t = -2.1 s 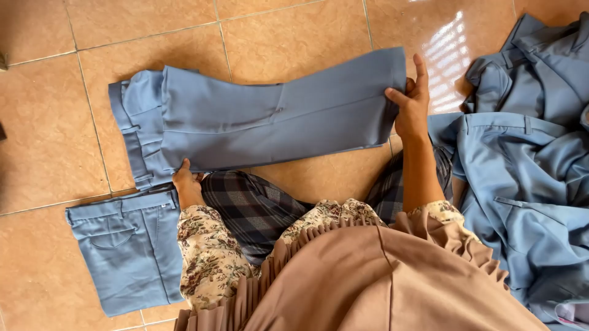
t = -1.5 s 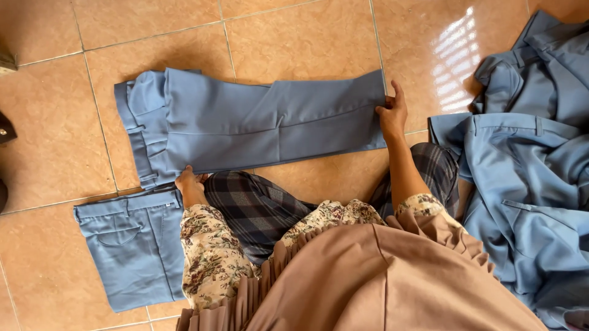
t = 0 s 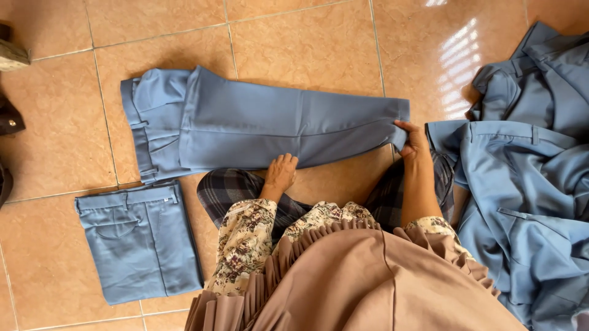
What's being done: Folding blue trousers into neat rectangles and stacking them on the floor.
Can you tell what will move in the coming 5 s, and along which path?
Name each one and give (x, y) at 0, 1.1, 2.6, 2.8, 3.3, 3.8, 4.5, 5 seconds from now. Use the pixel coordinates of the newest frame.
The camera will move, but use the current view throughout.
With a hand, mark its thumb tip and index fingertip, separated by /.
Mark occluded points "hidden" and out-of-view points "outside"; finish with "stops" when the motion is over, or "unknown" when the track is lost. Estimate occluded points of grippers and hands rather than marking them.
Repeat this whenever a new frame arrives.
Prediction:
blue trousers: (262, 126) (265, 132) (319, 110) (318, 110) (317, 118) (289, 142) (328, 125) (326, 132)
left hand: (294, 170)/(292, 164) (280, 152)/(271, 143) (279, 136)/(270, 140) (278, 141)/(270, 140) (286, 157)/(267, 156) (273, 169)/(269, 169) (298, 159)/(285, 156) (312, 180)/(291, 177)
right hand: (398, 122)/(402, 118) (338, 136)/(339, 119) (309, 144)/(306, 129) (337, 148)/(342, 124) (343, 168)/(346, 140) (334, 181)/(324, 158) (335, 166)/(336, 171) (355, 156)/(353, 162)

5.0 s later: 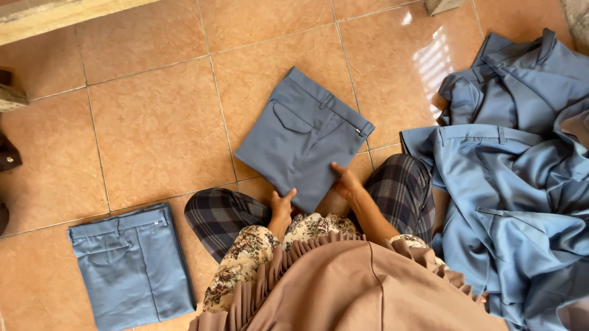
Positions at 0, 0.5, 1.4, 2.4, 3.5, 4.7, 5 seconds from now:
blue trousers: (305, 139) (307, 147) (295, 139) (319, 141) (322, 161) (153, 291) (147, 289)
left hand: (296, 188)/(276, 187) (281, 172)/(269, 163) (288, 189)/(286, 187) (283, 171)/(264, 160) (310, 193)/(299, 192) (189, 330)/outside (190, 326)/outside
right hand: (335, 159)/(334, 165) (360, 137)/(368, 125) (269, 78)/(282, 78) (347, 131)/(358, 113) (364, 155)/(376, 148) (184, 231)/(176, 222) (178, 223)/(171, 216)

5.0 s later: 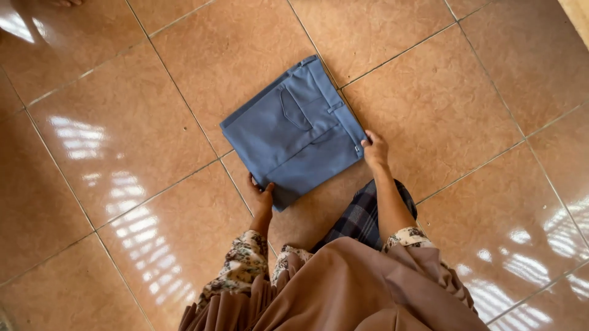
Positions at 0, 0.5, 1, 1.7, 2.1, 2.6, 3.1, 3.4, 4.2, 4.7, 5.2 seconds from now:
blue trousers: (293, 131) (292, 136) (328, 152) stops
left hand: (272, 183)/(248, 171) (263, 181)/(243, 167) (298, 151)/(281, 130) (431, 157)/(430, 138) (491, 228)/(512, 212) outside outside outside outside outside (517, 288)/(489, 258)
right hand: (362, 139)/(365, 130) (356, 154)/(361, 145) (340, 152)/(345, 133) (455, 180)/(480, 168) (518, 264)/(548, 269) outside outside outside outside outside outside

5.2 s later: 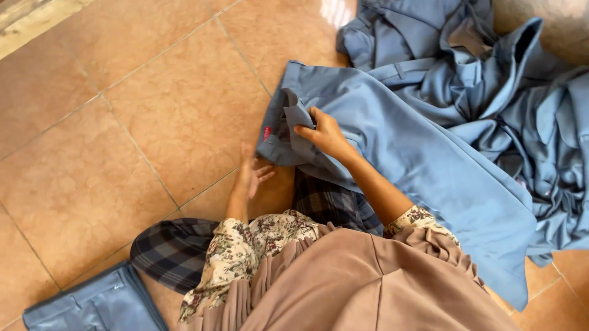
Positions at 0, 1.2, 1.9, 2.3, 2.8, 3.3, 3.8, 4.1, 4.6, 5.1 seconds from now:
blue trousers: (405, 156) (369, 155) (333, 142) (305, 143) (246, 163) (231, 178) (230, 173) (190, 179) (156, 203) (148, 214)
left hand: (250, 145)/(243, 147) (224, 137)/(232, 141) (200, 114)/(182, 115) (161, 170)/(144, 175) (109, 244)/(92, 257) (148, 230)/(177, 231) (169, 195)/(185, 190) (108, 236)/(119, 221) (136, 253)/(147, 269) (173, 182)/(172, 167)
right hand: (297, 130)/(305, 120) (253, 162)/(251, 158) (297, 176)/(306, 159) (269, 172)/(266, 165) (231, 199)/(226, 197) (220, 203)/(220, 199) (229, 217)/(213, 200) (269, 202)/(244, 189) (265, 189)/(260, 174) (302, 131)/(288, 117)

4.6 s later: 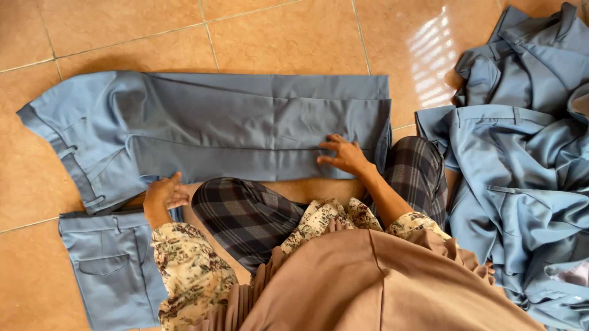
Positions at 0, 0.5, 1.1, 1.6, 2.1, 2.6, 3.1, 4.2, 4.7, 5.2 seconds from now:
blue trousers: (221, 129) (209, 136) (217, 147) (196, 143) (201, 142) (222, 129) (280, 126) (236, 130) (295, 115) (312, 106)
left hand: (177, 168)/(178, 187) (238, 117)/(243, 102) (218, 121)/(216, 115) (222, 99)/(222, 95) (244, 108)/(238, 91) (284, 148)/(279, 136) (350, 154)/(343, 130) (247, 160)/(233, 147) (310, 155)/(303, 133) (266, 134)/(275, 136)
right hand: (321, 160)/(321, 145) (380, 121)/(374, 101) (388, 127)/(395, 123) (377, 123)/(395, 97) (369, 134)/(392, 119) (394, 108)/(399, 105) (480, 89)/(469, 78) (347, 140)/(358, 127) (409, 110)/(413, 99) (305, 122)/(310, 101)

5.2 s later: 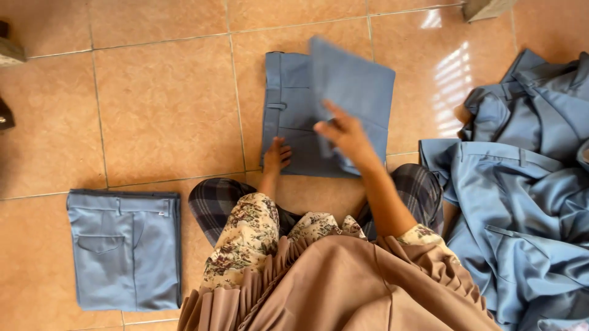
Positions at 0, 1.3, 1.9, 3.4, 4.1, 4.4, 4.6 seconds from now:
blue trousers: (327, 115) (282, 142) (290, 116) (303, 126) (300, 128) (307, 128) (307, 125)
left hand: (277, 137)/(284, 139) (258, 176)/(259, 169) (290, 100)/(281, 88) (252, 132)/(245, 133) (243, 102)/(235, 95) (241, 116)/(242, 116) (246, 136)/(245, 143)
right hand: (321, 128)/(327, 109) (325, 189)/(323, 166) (330, 162)/(342, 147) (351, 154)/(360, 150) (358, 126)/(360, 121) (366, 130)/(368, 127) (363, 132)/(366, 130)

